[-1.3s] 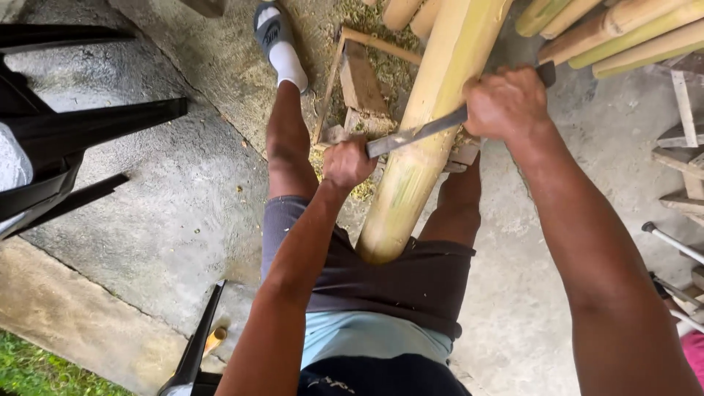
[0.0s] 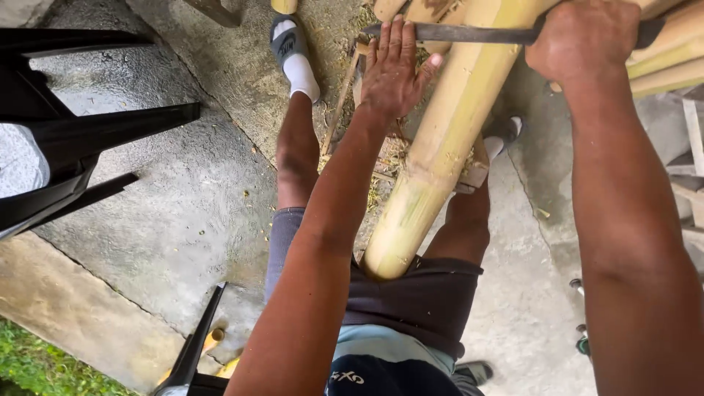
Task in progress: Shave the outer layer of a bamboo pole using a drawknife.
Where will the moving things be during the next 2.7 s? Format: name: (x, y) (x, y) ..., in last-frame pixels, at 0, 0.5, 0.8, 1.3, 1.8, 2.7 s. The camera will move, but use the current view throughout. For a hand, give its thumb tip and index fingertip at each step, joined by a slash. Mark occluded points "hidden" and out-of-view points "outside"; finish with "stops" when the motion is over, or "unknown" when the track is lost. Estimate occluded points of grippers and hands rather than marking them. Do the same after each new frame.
long dark metal drawknife blade: (504, 35) (449, 180) (451, 168) (473, 98) (466, 146) (469, 159)
left hand: (437, 63)/(405, 22) (408, 194)/(382, 152) (417, 184)/(394, 137) (457, 82)/(430, 63) (451, 137)/(424, 117) (448, 160)/(416, 141)
right hand: (544, 40)/(561, 39) (482, 187)/(495, 191) (482, 183)/(495, 187) (496, 136)/(511, 134) (489, 159)/(509, 171) (490, 176)/(512, 190)

